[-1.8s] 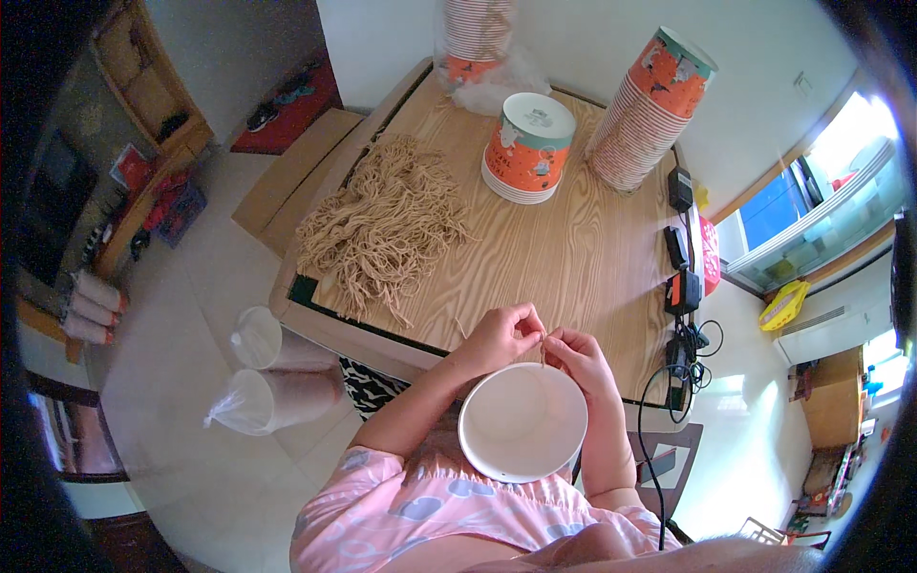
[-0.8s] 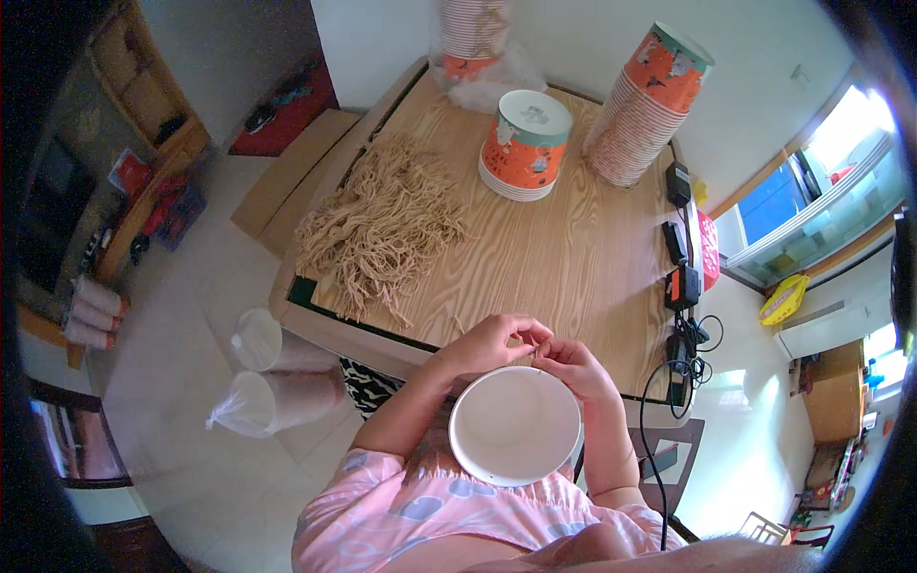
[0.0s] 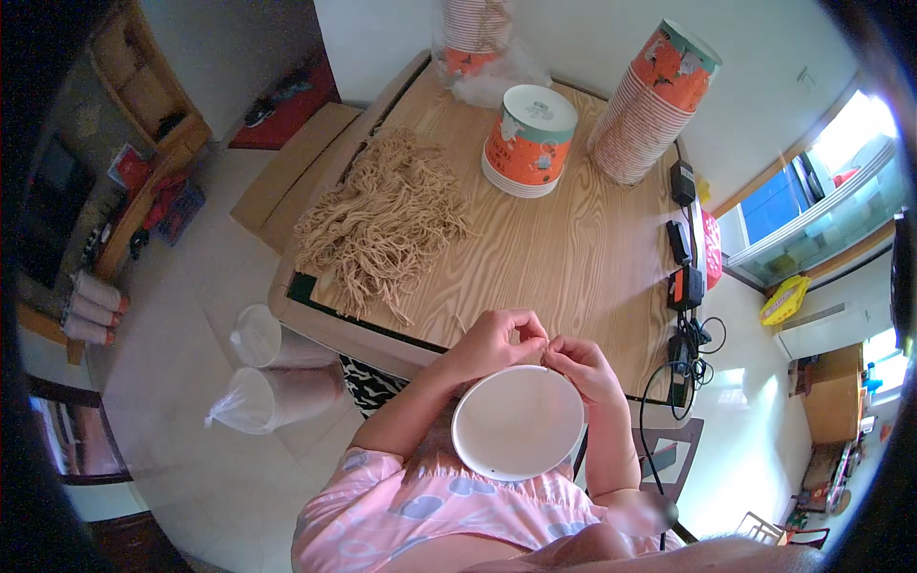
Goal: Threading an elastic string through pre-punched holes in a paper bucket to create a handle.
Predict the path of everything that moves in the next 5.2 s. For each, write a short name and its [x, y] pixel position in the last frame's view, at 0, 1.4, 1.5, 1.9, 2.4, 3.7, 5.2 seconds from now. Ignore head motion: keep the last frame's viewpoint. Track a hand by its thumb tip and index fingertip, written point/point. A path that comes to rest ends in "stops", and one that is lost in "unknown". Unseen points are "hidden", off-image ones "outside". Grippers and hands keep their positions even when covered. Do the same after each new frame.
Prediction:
orange paper bucket with white interior: [519, 421] [516, 418] [518, 417] [515, 415] [519, 412] [588, 281] [523, 318]
tan elastic string: [546, 348] [542, 350] [542, 350] [541, 371] [540, 373] [584, 323] [538, 371]
left hand: [541, 342]/[539, 340] [537, 339]/[532, 337] [537, 337]/[535, 337] [533, 345]/[532, 342] [520, 362]/[523, 357] [464, 315]/[470, 308] [542, 442]/[551, 437]
right hand: [549, 352]/[548, 361] [543, 374]/[545, 357] [543, 375]/[545, 358] [544, 389]/[554, 375] [550, 391]/[561, 381] [620, 323]/[626, 315] [587, 347]/[580, 353]

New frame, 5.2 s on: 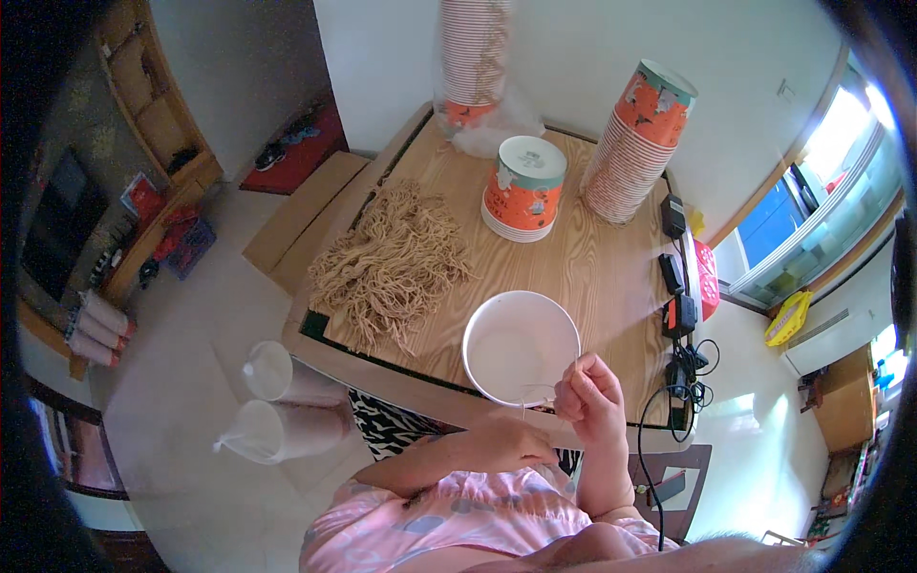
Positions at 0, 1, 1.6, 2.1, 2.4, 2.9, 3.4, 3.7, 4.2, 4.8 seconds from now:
orange paper bucket with white interior: [520, 348] [517, 330] stops
tan elastic string: [536, 397] [542, 390] [547, 380] [545, 383] [541, 383] [539, 384] [539, 381] [542, 381] [543, 381] [530, 378]
left hand: [543, 464]/[551, 460] [543, 393]/[539, 388] [544, 377]/[526, 380] [546, 389]/[546, 376] [541, 389]/[543, 379] [534, 380]/[527, 377] [535, 381]/[538, 372] [538, 385]/[545, 370] [537, 386]/[543, 376] [536, 358]/[523, 359]
right hand: [579, 371]/[573, 377] [539, 398]/[538, 396] [536, 392]/[540, 389] stops

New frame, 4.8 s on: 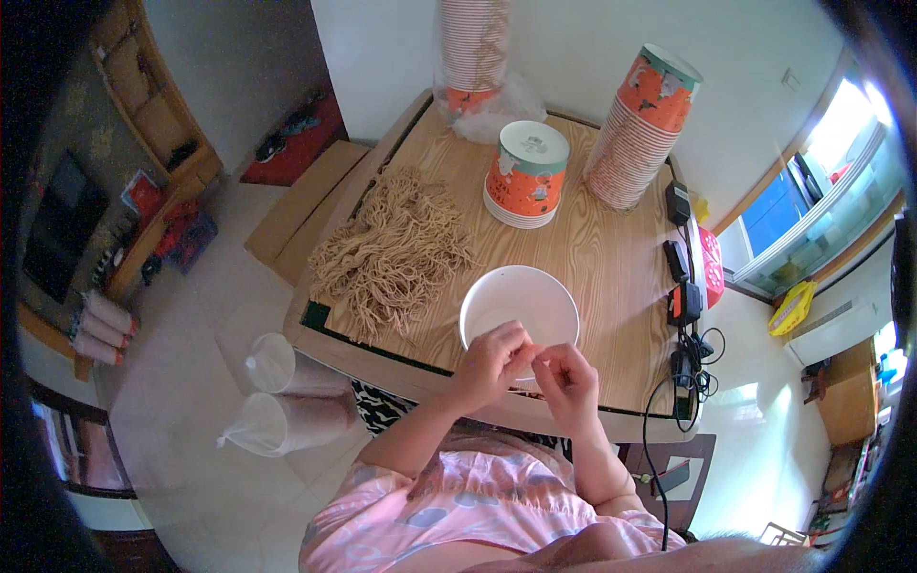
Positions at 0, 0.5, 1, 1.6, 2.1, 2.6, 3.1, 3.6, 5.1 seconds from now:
orange paper bucket with white interior: [519, 317] [524, 368] [541, 397] [540, 398] [540, 398] [541, 398] [540, 398] [541, 399] [549, 396]
tan elastic string: [530, 370] [533, 410] [528, 434] [527, 435] [530, 435] [531, 436] [531, 436] [532, 437] [496, 340]
left hand: [536, 349]/[523, 350] [507, 322]/[508, 316] [510, 353]/[519, 341] [507, 351]/[527, 332] [509, 351]/[524, 334] [508, 351]/[526, 334] [506, 350]/[524, 334] [509, 352]/[527, 333] [496, 324]/[498, 326]
right hand: [538, 365]/[543, 365] [542, 366]/[545, 364] [527, 360]/[522, 349] [523, 355]/[516, 348] [525, 354]/[518, 349] [525, 351]/[518, 348] [521, 353]/[513, 351] [525, 350]/[516, 347] [484, 394]/[480, 366]

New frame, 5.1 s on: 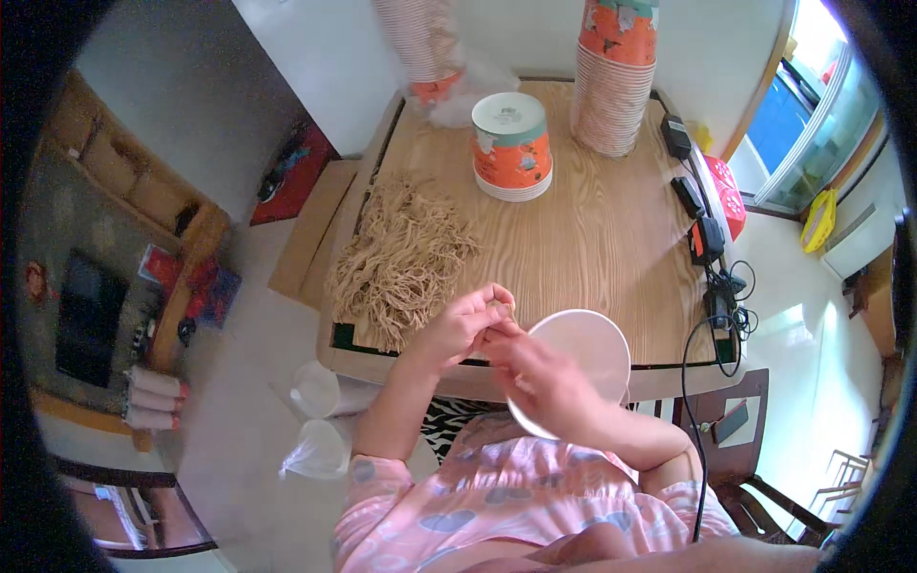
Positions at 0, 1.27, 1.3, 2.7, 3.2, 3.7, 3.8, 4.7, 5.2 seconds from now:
orange paper bucket with white interior: [572, 368] [578, 348] [578, 348] [586, 347] [582, 339] [578, 341] [579, 341] [565, 337] [561, 339]
tan elastic string: [512, 321] [582, 377] [579, 378] [582, 361] [583, 356] [559, 344] [564, 347] [536, 341] [531, 343]
left hand: [507, 305]/[511, 306] [564, 271]/[562, 265] [568, 275]/[567, 269] [569, 281]/[563, 280] [558, 269]/[563, 279] [557, 282]/[562, 266] [557, 281]/[561, 268] [558, 265]/[559, 269] [553, 258]/[557, 268]
right hand: [506, 379]/[494, 352] [568, 261]/[570, 268] [569, 260]/[572, 267] [579, 258]/[586, 272] [554, 282]/[550, 285] [566, 261]/[568, 267] [566, 256]/[567, 260] [563, 262]/[567, 261] [556, 270]/[563, 265]

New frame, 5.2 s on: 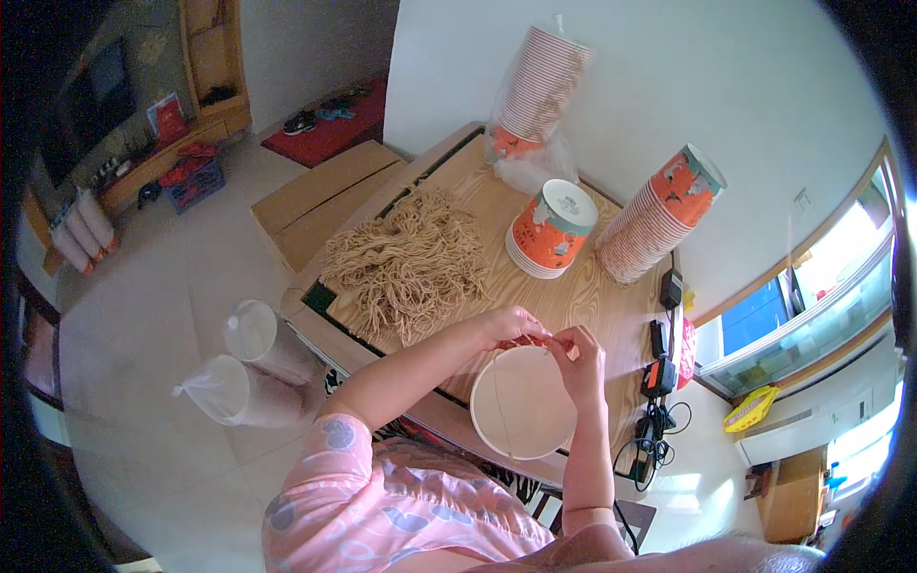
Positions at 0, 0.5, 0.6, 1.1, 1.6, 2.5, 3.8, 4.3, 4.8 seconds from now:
orange paper bucket with white interior: [524, 401] [523, 399] [523, 401] [526, 400] [525, 400] [524, 400] [524, 398] [520, 398] [516, 425]
tan elastic string: [497, 393] [494, 393] [492, 393] [495, 394] [502, 402] [501, 408] [501, 407] [498, 404] [483, 414]
left hand: [548, 333]/[546, 342] [545, 336]/[543, 342] [545, 338]/[543, 344] [540, 333]/[540, 340] [531, 337]/[533, 337] [533, 335]/[535, 337] [528, 329]/[528, 331] [526, 325]/[528, 328] [528, 353]/[529, 353]
right hand: [552, 343]/[559, 342] [546, 344]/[557, 341] [546, 342]/[555, 342] [544, 340]/[543, 342] [539, 338]/[540, 340] [543, 335]/[543, 334] [544, 330]/[543, 328] [530, 340]/[536, 337] [536, 370]/[545, 366]

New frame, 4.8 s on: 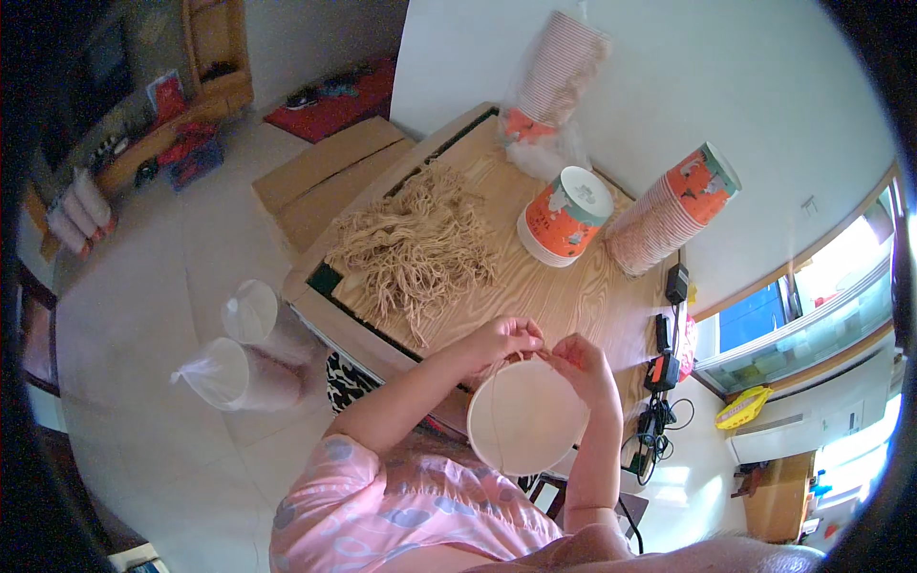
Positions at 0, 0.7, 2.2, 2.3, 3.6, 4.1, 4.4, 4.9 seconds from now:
orange paper bucket with white interior: [526, 415] [514, 457] stops
tan elastic string: [493, 404] [482, 448] [479, 449] [479, 449] [478, 449] [479, 450] [535, 405] [541, 395]
left hand: [541, 343]/[541, 343] [533, 395]/[533, 392] [535, 388]/[533, 391] [535, 388]/[533, 391] [536, 397]/[543, 384] [534, 396]/[535, 388] [530, 398]/[532, 398] [528, 391]/[534, 388]
right hand: [547, 360]/[556, 356] [545, 405]/[548, 402] [542, 403]/[543, 398] [543, 403]/[543, 398] [542, 399]/[543, 397] [542, 401]/[543, 400] [541, 405]/[542, 405] [544, 392]/[544, 395]

